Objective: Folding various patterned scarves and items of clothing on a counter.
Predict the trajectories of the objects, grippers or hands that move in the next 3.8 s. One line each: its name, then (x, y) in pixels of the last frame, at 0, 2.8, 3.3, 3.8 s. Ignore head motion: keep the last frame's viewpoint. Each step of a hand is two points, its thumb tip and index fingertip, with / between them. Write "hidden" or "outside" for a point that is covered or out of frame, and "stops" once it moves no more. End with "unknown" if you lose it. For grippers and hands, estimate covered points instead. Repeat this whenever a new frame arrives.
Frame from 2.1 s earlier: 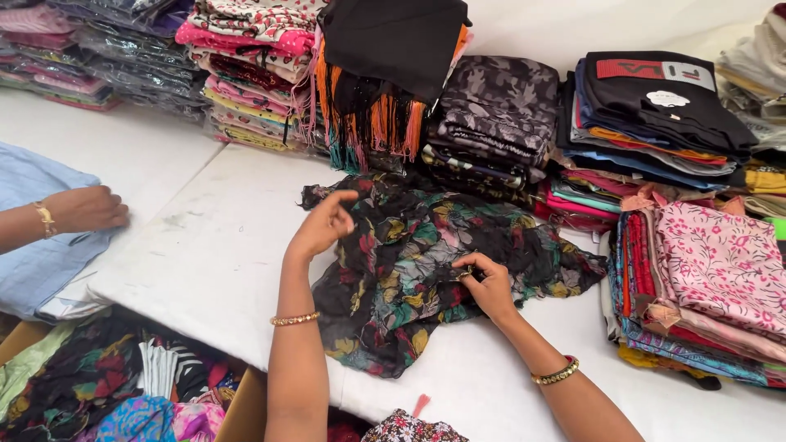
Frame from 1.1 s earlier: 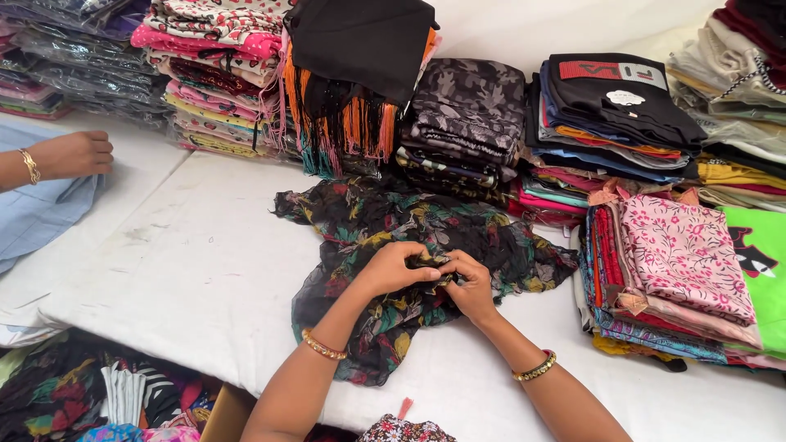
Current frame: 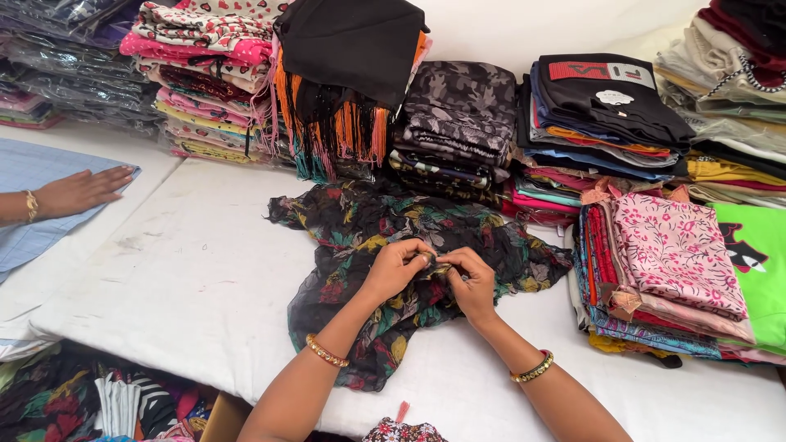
black floral sheer scarf: (388, 254) (232, 366) (231, 123) (214, 251)
right hand: (445, 266)/(440, 259) (298, 219)/(276, 213) (580, 129)/(582, 134) (472, 312)/(455, 303)

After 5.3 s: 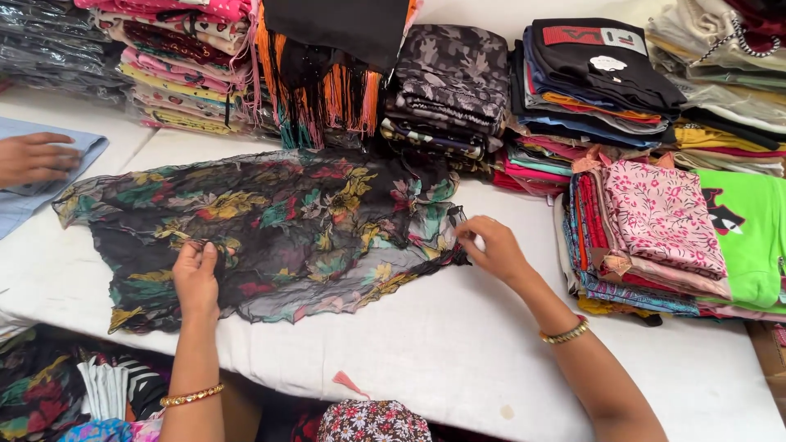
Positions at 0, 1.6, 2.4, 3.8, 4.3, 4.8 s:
black floral sheer scarf: (276, 233) (280, 234) (293, 231) (361, 232) (318, 334) (310, 288)
left hand: (212, 243)/(214, 245) (205, 245)/(209, 244) outside unknown
right hand: (464, 241)/(460, 234) (475, 266)/(471, 257) (673, 175)/(669, 155) (780, 282)/(765, 277) (636, 394)/(626, 390) (529, 228)/(528, 220)

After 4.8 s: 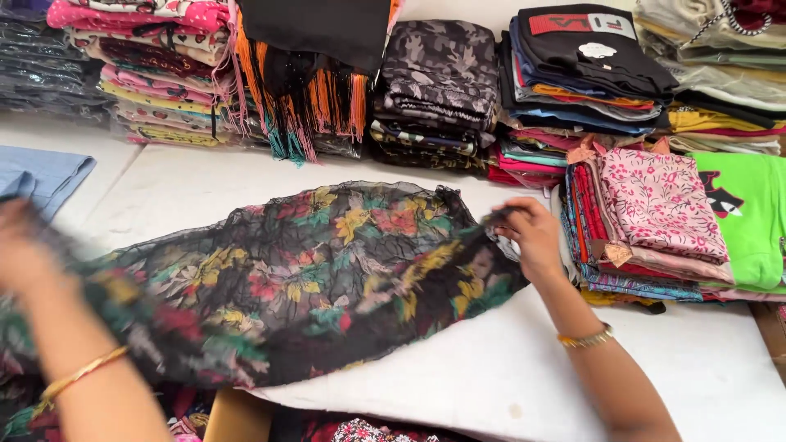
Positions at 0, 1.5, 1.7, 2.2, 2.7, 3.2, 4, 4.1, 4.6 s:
black floral sheer scarf: (295, 282) (289, 277) (289, 281) (286, 278) (289, 269) (267, 250) (288, 252) (294, 232) (358, 187)
left hand: (26, 202)/(34, 195) (469, 170)/(469, 166) (481, 174)/(481, 165) (460, 226)/(469, 215) (257, 261)/(262, 242) (285, 205)/(281, 191) (260, 221)/(255, 205) (234, 188)/(238, 174) (248, 194)/(261, 178)
right hand: (511, 212)/(510, 203) (452, 259)/(444, 254) (461, 253)/(454, 246) (501, 223)/(499, 214) (502, 194)/(500, 185) (472, 193)/(470, 183) (576, 155)/(571, 147) (574, 140)/(570, 134) (593, 211)/(580, 198)

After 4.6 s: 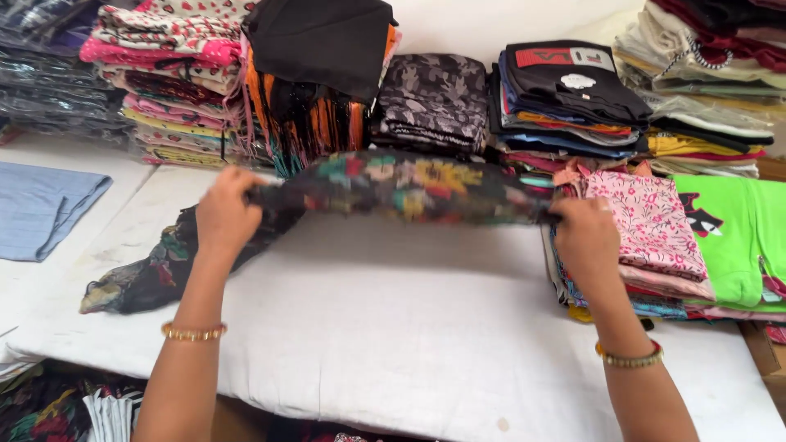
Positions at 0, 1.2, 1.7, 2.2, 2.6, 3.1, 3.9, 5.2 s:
black floral sheer scarf: (350, 194) (356, 241) (361, 237) (346, 247) (341, 250) (353, 247) (348, 251) (394, 251)
left hand: (249, 201)/(262, 187) (186, 235)/(174, 207) (166, 199)/(161, 187) (142, 265)/(141, 252) (100, 288)/(91, 285) (169, 220)/(135, 215) (123, 283)/(53, 276) (362, 225)/(360, 198)
right hand: (570, 216)/(557, 204) (327, 313)/(319, 267) (331, 316)/(323, 272) (326, 317)/(319, 276) (325, 316)/(317, 276) (327, 316)/(319, 276) (327, 319)/(319, 279) (420, 198)/(409, 191)

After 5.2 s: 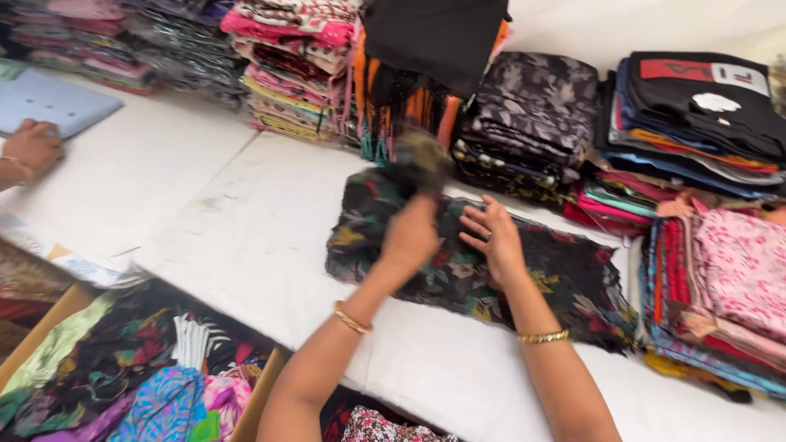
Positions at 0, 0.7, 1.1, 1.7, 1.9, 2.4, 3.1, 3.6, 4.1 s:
black floral sheer scarf: (454, 258) (480, 266) (495, 278) (489, 270) (481, 270) (432, 260) (433, 261) (405, 258) (408, 257)
left hand: (428, 226)/(430, 200) (412, 253)/(411, 220) (428, 262)/(431, 230) (422, 258)/(417, 212) (396, 245)/(402, 212) (345, 234)/(343, 198) (519, 299)/(520, 254) (442, 218)/(436, 208) (448, 247)/(458, 223)
right hand: (491, 210)/(480, 201) (508, 254)/(525, 200) (594, 265)/(624, 222) (512, 283)/(529, 250) (509, 280)/(526, 247) (537, 272)/(554, 251) (518, 275)/(555, 232) (454, 230)/(474, 179) (473, 274)/(478, 243)

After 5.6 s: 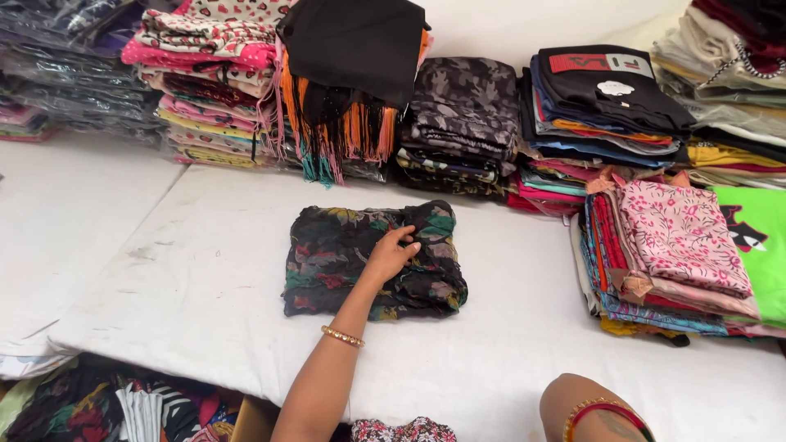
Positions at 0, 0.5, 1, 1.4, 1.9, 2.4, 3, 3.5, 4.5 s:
black floral sheer scarf: (372, 262) (372, 261) (362, 265) (345, 264) (332, 276) (340, 272) (378, 286) (378, 281) (374, 277)
left hand: (418, 245)/(412, 225) (415, 244)/(408, 222) (398, 228)/(399, 221) (331, 250)/(310, 228) (297, 280)/(275, 237) (318, 270)/(288, 241) (353, 342)/(358, 302) (392, 285)/(386, 244) (395, 294)/(384, 248)
right hand: (656, 402)/(654, 397) (515, 243)/(513, 223) (413, 240)/(426, 205) (345, 225)/(330, 204) (321, 230)/(301, 226) (348, 219)/(334, 205) (456, 306)/(425, 292) (393, 296)/(387, 252) (391, 302)/(387, 255)

